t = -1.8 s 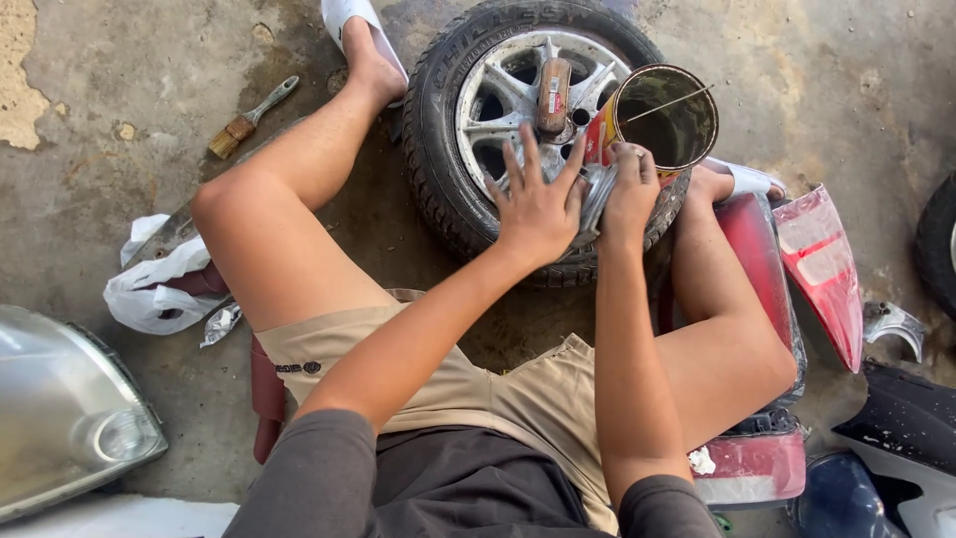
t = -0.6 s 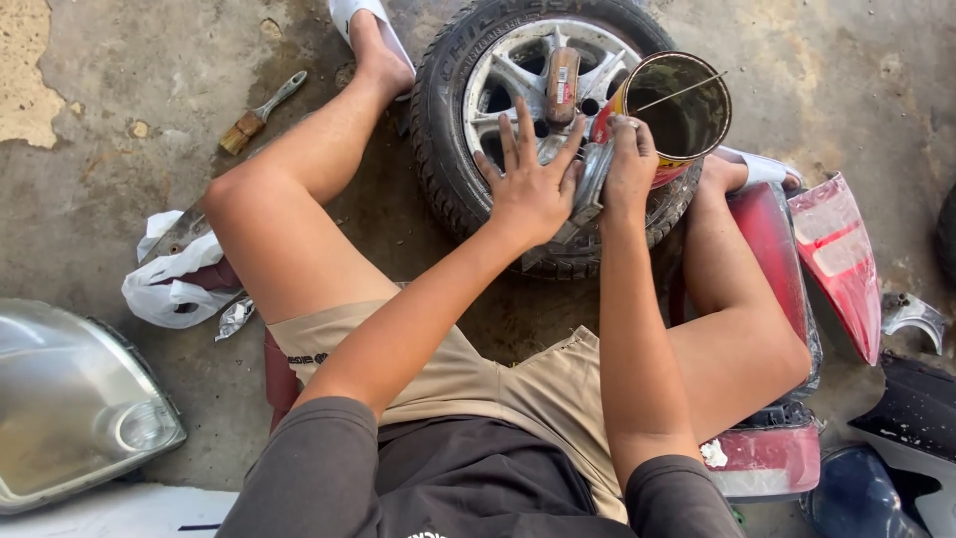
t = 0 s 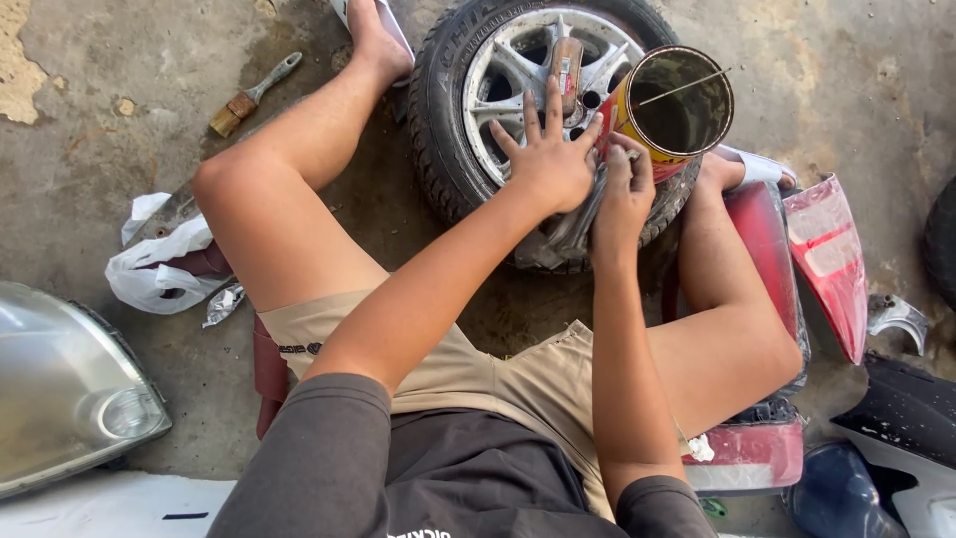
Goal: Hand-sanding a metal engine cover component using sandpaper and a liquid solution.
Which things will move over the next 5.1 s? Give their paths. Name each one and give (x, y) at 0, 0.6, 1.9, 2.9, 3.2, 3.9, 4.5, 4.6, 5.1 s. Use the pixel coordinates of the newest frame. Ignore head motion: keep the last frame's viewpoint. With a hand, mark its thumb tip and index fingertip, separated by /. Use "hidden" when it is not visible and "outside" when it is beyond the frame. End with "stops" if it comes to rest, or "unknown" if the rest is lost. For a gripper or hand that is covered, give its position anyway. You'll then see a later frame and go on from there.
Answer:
silver finned metal engine cover: (572, 221) (600, 206) (554, 196) (520, 197) (522, 192) (521, 190) (524, 192) (517, 192) (510, 185)
left hand: (589, 162)/(596, 115) (586, 260)/(587, 198) (522, 176)/(493, 167) (500, 176)/(480, 157) (501, 176)/(488, 156) (502, 174)/(495, 160) (505, 175)/(496, 162) (505, 177)/(496, 163) (500, 167)/(493, 155)
right hand: (618, 153)/(608, 140) (664, 147)/(654, 135) (638, 172)/(607, 156) (585, 207)/(586, 222) (650, 130)/(646, 142) (624, 134)/(632, 139) (561, 170)/(557, 173) (537, 185)/(547, 167) (516, 174)/(524, 147)

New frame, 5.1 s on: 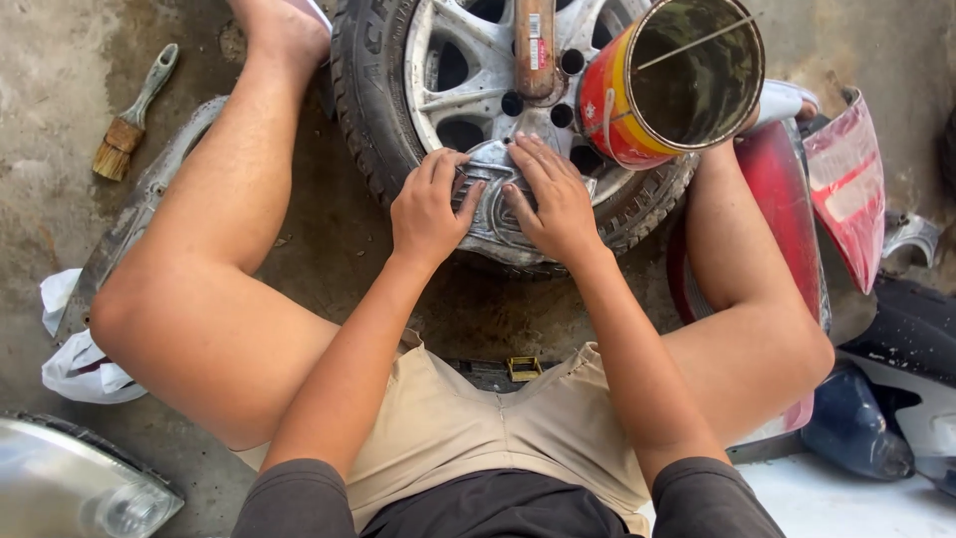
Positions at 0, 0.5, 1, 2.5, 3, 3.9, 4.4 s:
silver finned metal engine cover: (496, 205) (513, 204) (517, 206) (513, 202) (523, 200) (530, 204) (524, 208)
folded dark red sandpaper: (459, 184) (455, 180) (459, 178) (492, 179) (496, 183) (499, 187) (471, 174)
left hand: (479, 182)/(467, 162) (478, 182)/(467, 161) (478, 181)/(467, 159) (502, 178)/(500, 161) (506, 178)/(503, 167) (509, 179)/(504, 166) (480, 165)/(491, 156)
right hand: (502, 189)/(508, 143) (514, 258)/(567, 204) (667, 69)/(664, 68) (534, 193)/(532, 151) (522, 248)/(575, 219) (656, 44)/(689, 81) (535, 198)/(548, 154)

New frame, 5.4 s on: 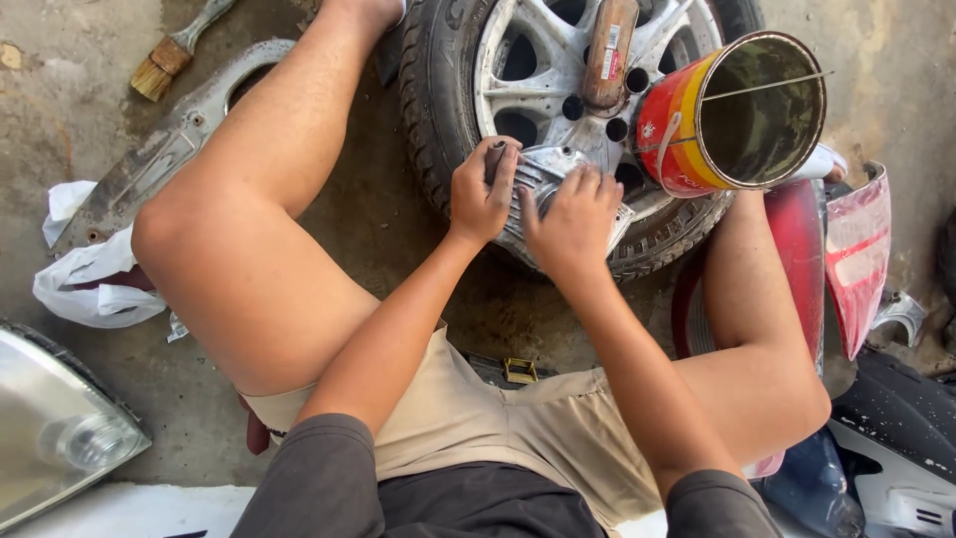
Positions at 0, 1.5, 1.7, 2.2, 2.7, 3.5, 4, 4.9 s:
folded dark red sandpaper: (494, 160) (472, 123) (467, 115) (415, 98) (446, 106) (448, 99) (454, 101) (453, 109)
left hand: (508, 149)/(522, 147) (485, 110)/(500, 110) (478, 103)/(493, 102) (422, 83)/(442, 75) (456, 86)/(477, 85) (456, 82)/(478, 77) (466, 85)/(485, 79) (465, 91)/(485, 90)
right hand: (524, 191)/(574, 168) (730, 66)/(767, 104) (553, 192)/(550, 172) (483, 200)/(487, 151) (717, 126)/(731, 130) (554, 224)/(568, 166) (544, 223)/(565, 171) (711, 126)/(728, 130)

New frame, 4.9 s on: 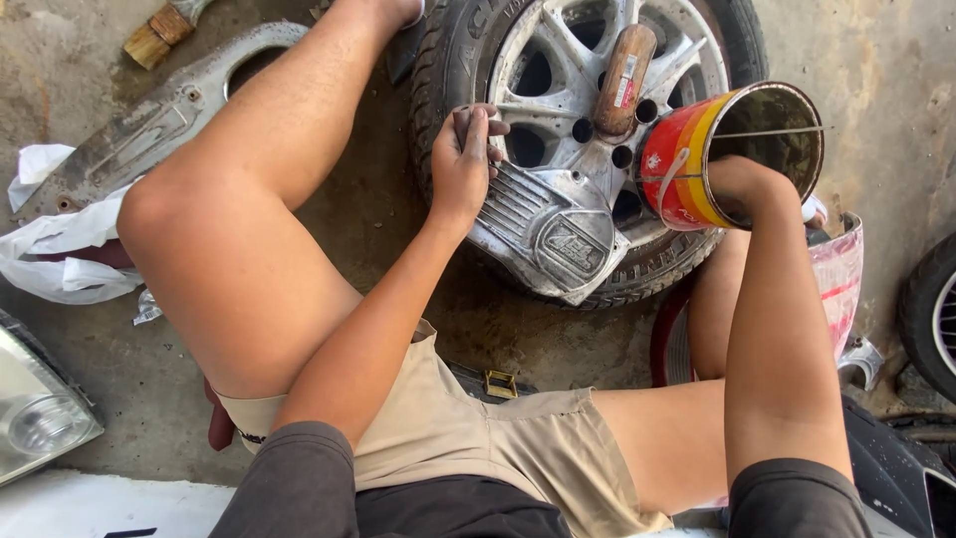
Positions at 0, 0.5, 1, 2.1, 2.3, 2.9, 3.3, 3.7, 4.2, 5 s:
folded dark red sandpaper: (465, 129) (467, 124) (466, 120) (472, 130) (470, 126) (480, 133) (496, 145) (495, 143) (500, 147) (503, 157)
left hand: (480, 113)/(497, 115) (482, 111)/(500, 112) (478, 106)/(496, 108) (486, 118)/(503, 117) (484, 116)/(501, 114) (495, 126)/(510, 124) (511, 149)/(511, 158) (510, 141)/(518, 165) (513, 142)/(519, 163) (518, 155)/(521, 160)
right hand: (695, 178)/(707, 184) (680, 164)/(697, 196) (519, 263)/(527, 221) (698, 156)/(731, 166) (714, 150)/(706, 165) (553, 275)/(569, 239) (521, 267)/(545, 214) (460, 216)/(522, 155) (495, 265)/(553, 194) (546, 289)/(616, 194)

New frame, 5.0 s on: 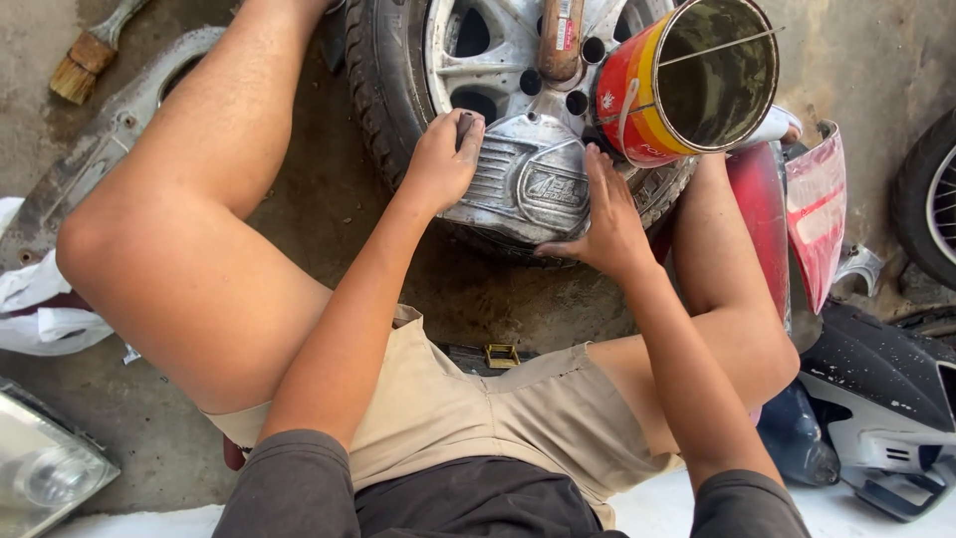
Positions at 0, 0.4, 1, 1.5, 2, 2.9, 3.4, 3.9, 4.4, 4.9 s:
silver finned metal engine cover: (523, 182) (521, 182) (520, 179) (530, 174) (528, 178) (540, 185) (544, 186) (533, 183) stops
folded dark red sandpaper: (463, 129) (460, 128) (458, 129) (497, 154) (495, 156) (504, 169) (512, 169) (526, 169) (550, 161) (557, 163)
left hand: (477, 123)/(483, 128) (475, 124)/(477, 130) (473, 126)/(477, 130) (507, 151)/(505, 124) (503, 155)/(501, 131) (515, 164)/(507, 138) (525, 158)/(522, 136) (521, 124)/(523, 82) (559, 149)/(546, 113) (560, 152)/(553, 126)
right hand: (534, 256)/(587, 144) (567, 246)/(585, 148) (583, 225)/(581, 158) (535, 259)/(587, 196) (507, 314)/(515, 250) (654, 96)/(655, 127) (577, 145)/(571, 140) (695, 77)/(688, 78) (679, 52)/(691, 89) (702, 84)/(681, 111)

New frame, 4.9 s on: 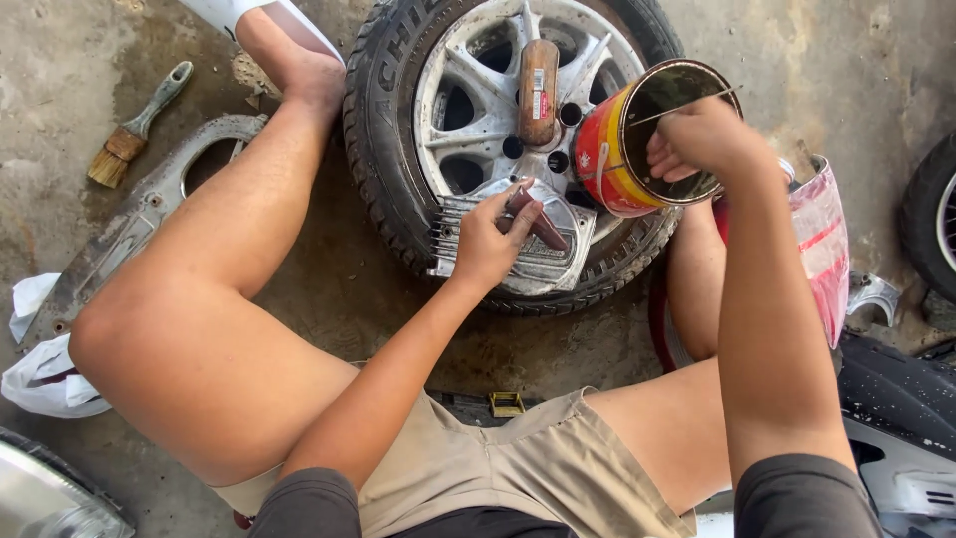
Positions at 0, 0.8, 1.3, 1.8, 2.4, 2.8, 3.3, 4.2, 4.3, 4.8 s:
silver finned metal engine cover: (520, 239) (520, 239) (520, 239) (520, 239) (516, 232) (514, 233) (514, 232) (508, 238) (506, 234) (501, 224)
folded dark red sandpaper: (538, 220) (545, 218) (545, 223) (551, 227) (543, 206) (541, 209) (544, 205) (542, 207) (540, 203) (552, 190)
left hand: (539, 210)/(532, 185) (541, 217)/(534, 199) (540, 220)/(537, 198) (537, 236)/(545, 208) (543, 247)/(548, 252) (530, 250)/(546, 258) (528, 249)/(552, 255) (528, 253)/(548, 259) (527, 251)/(548, 253) (537, 291)/(555, 243)
right hand: (673, 133)/(657, 158) (645, 141)/(627, 154) (646, 106)/(668, 133) (687, 117)/(671, 134) (610, 160)/(600, 193) (660, 139)/(652, 161) (633, 145)/(639, 172) (635, 115)/(637, 143) (645, 103)/(643, 138) (509, 233)/(541, 187)

